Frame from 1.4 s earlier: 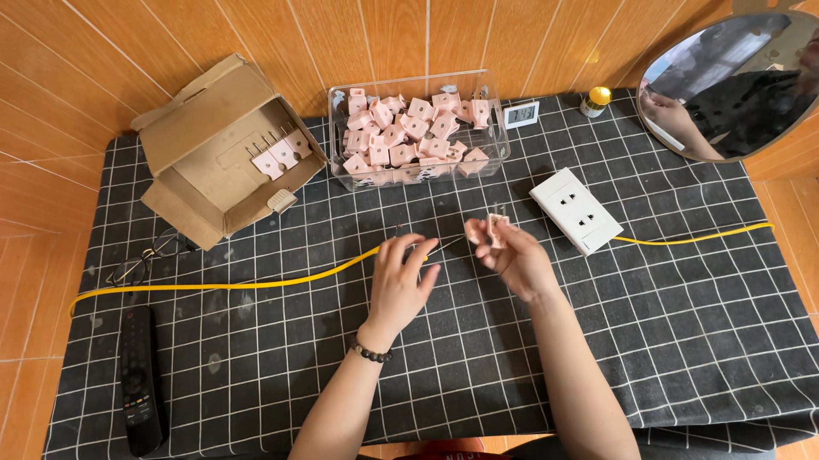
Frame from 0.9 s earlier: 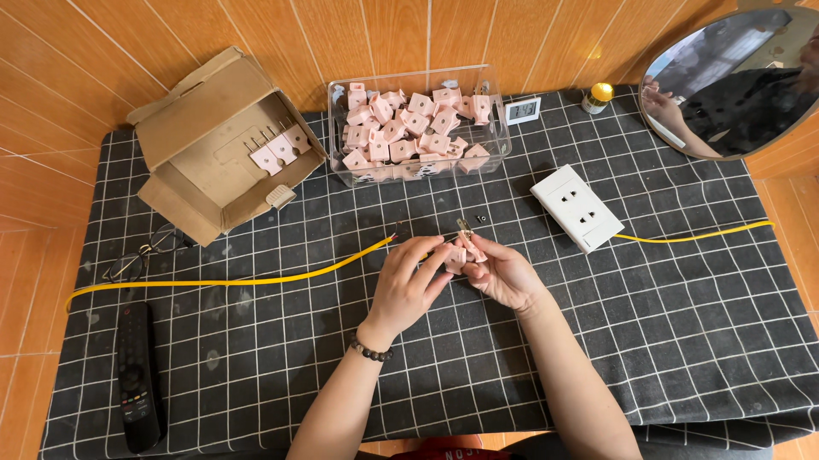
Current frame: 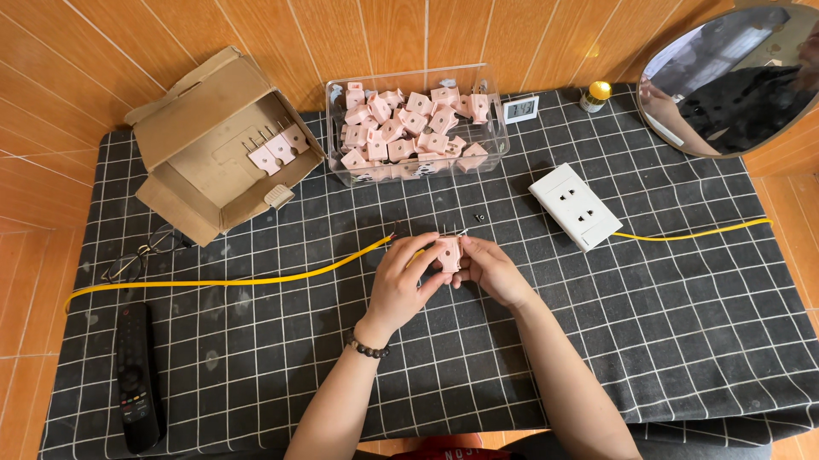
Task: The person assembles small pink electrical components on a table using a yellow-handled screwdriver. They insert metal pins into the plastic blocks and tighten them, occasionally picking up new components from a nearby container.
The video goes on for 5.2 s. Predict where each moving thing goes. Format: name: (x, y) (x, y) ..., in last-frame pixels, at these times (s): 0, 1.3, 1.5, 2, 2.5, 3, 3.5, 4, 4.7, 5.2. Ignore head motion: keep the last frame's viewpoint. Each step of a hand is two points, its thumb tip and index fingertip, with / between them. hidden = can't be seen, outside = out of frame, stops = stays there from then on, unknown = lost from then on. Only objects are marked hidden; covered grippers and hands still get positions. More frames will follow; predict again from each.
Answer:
pink two-pin plug: (449, 254) (439, 279) (447, 285) (432, 265) stops
left hand: (449, 269)/(445, 245) (440, 262)/(435, 298) (449, 266)/(451, 297) (431, 250)/(434, 272) (429, 247)/(437, 251) (431, 248)/(433, 269) stops
right hand: (459, 231)/(441, 251) (449, 259)/(429, 247) (485, 220)/(472, 217) (489, 222)/(483, 213) (456, 249)/(448, 233) (468, 238)/(463, 224) (480, 233)/(479, 218) (477, 229)/(480, 224) (489, 229)/(487, 225) (488, 231)/(486, 226)

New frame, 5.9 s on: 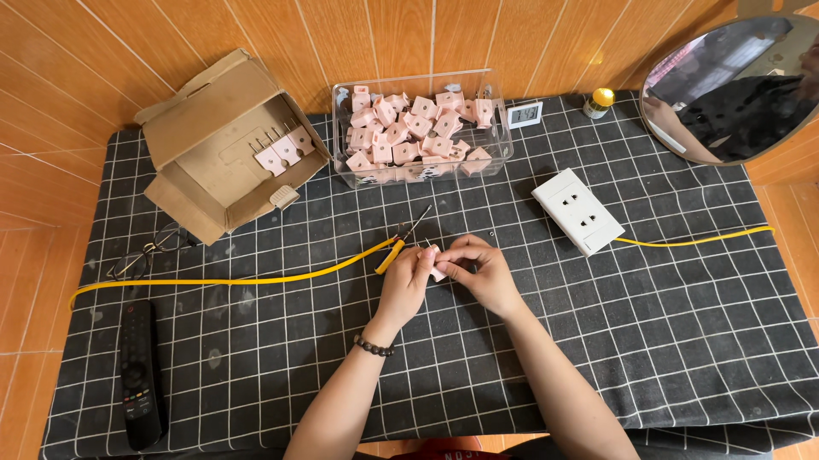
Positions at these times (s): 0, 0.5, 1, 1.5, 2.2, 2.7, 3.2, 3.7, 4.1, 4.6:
small metal screw: hidden hidden (491, 230) (455, 249) hidden hidden hidden hidden hidden hidden
left hand: (432, 244)/(434, 272) (434, 248)/(430, 277) (435, 248)/(430, 278) (435, 248)/(434, 281) (430, 252)/(429, 287) (429, 251)/(423, 283) (433, 255)/(421, 283) (430, 254)/(417, 281) (429, 253)/(417, 280) (422, 250)/(413, 285)
right hand: (436, 266)/(436, 258) (438, 260)/(437, 243) (492, 235)/(493, 229) (455, 246)/(452, 246) (441, 261)/(432, 264) (445, 255)/(430, 260) (434, 273)/(427, 263) (430, 276)/(424, 267) (427, 274)/(424, 267) (438, 274)/(428, 269)

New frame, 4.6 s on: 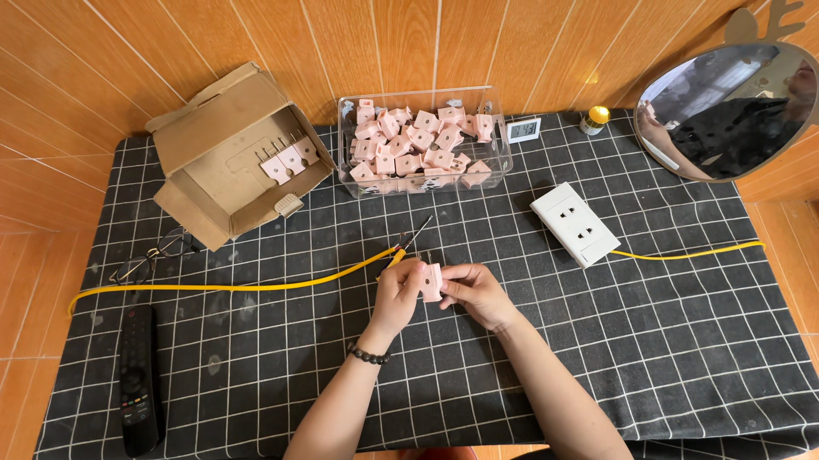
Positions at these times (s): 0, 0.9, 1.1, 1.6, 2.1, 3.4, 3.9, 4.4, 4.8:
pink two-pin plug: (431, 282) (425, 273) (432, 271) (485, 234) (492, 230) (485, 234) (482, 238) (479, 239) (476, 240)
yellow-handled screwdriver: (401, 253) hidden hidden (400, 250) (409, 249) (435, 264) (428, 263) stops
left hand: (423, 259)/(413, 294) (416, 253)/(413, 283) (424, 258)/(416, 281) (397, 281)/(403, 259) (411, 258)/(405, 243) (428, 271)/(439, 267) (428, 265)/(431, 260) (421, 265)/(419, 248) (421, 261)/(423, 250)
right hand: (438, 283)/(428, 278) (434, 270)/(421, 272) (427, 278)/(422, 270) (482, 241)/(480, 238) (490, 237)/(487, 232) (477, 243)/(485, 234) (473, 248)/(490, 238) stops

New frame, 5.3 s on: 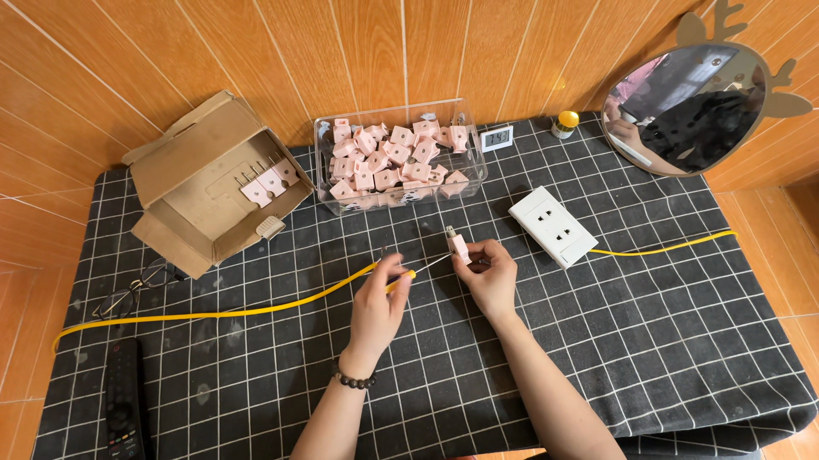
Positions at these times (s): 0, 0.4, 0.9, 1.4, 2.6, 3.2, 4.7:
pink two-pin plug: (458, 248) (460, 247) (460, 248) (463, 246) (461, 251) (473, 240) (232, 203)
left hand: (407, 276)/(402, 258) (399, 275)/(395, 258) (406, 279)/(414, 273) (397, 274)/(392, 256) (405, 280)/(418, 275) (416, 286)/(422, 274) (267, 216)/(258, 209)
right hand: (453, 259)/(466, 247) (454, 258)/(467, 248) (454, 259)/(467, 247) (456, 256)/(469, 246) (457, 257)/(468, 250) (466, 249)/(479, 235) (417, 290)/(413, 286)

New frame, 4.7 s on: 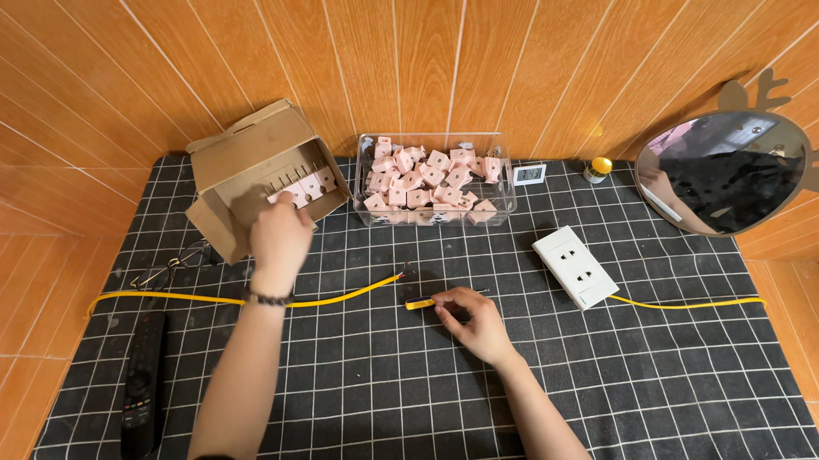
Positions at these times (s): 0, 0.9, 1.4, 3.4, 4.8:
left hand: (306, 216)/(297, 209) (470, 164)/(463, 158) (466, 176)/(451, 161) outside (292, 372)/(295, 364)
right hand: (435, 307)/(432, 303) (442, 303)/(438, 297) (446, 299)/(443, 293) (491, 269)/(479, 253) (506, 281)/(475, 248)

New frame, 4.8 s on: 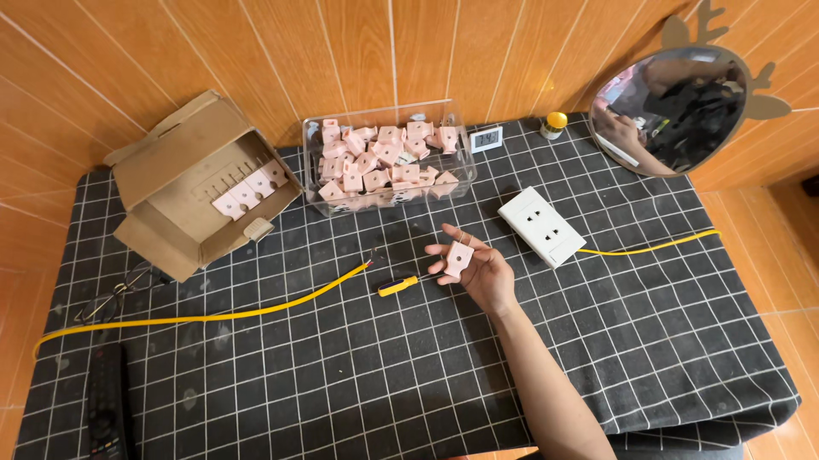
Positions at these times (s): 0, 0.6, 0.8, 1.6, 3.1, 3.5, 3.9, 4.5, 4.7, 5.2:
pink two-pin plug: (458, 259) (460, 257) (458, 258) (470, 240) (464, 243) (466, 238) (467, 237) (461, 237) stops
left hand: (267, 386)/(269, 377) (360, 432)/(356, 421) (374, 415)/(371, 404) (406, 285)/(411, 268) (411, 282)/(411, 258) (399, 279)/(406, 266) (404, 277)/(406, 248) (398, 272)/(399, 254) (384, 266)/(395, 263) (402, 279)/(396, 252)
right hand: (477, 254)/(441, 225) (477, 252)/(445, 223) (475, 253)/(443, 225) (484, 233)/(462, 218) (473, 239)/(463, 220) (468, 243)/(464, 222) (467, 241)/(465, 219) (464, 242)/(462, 221) stops

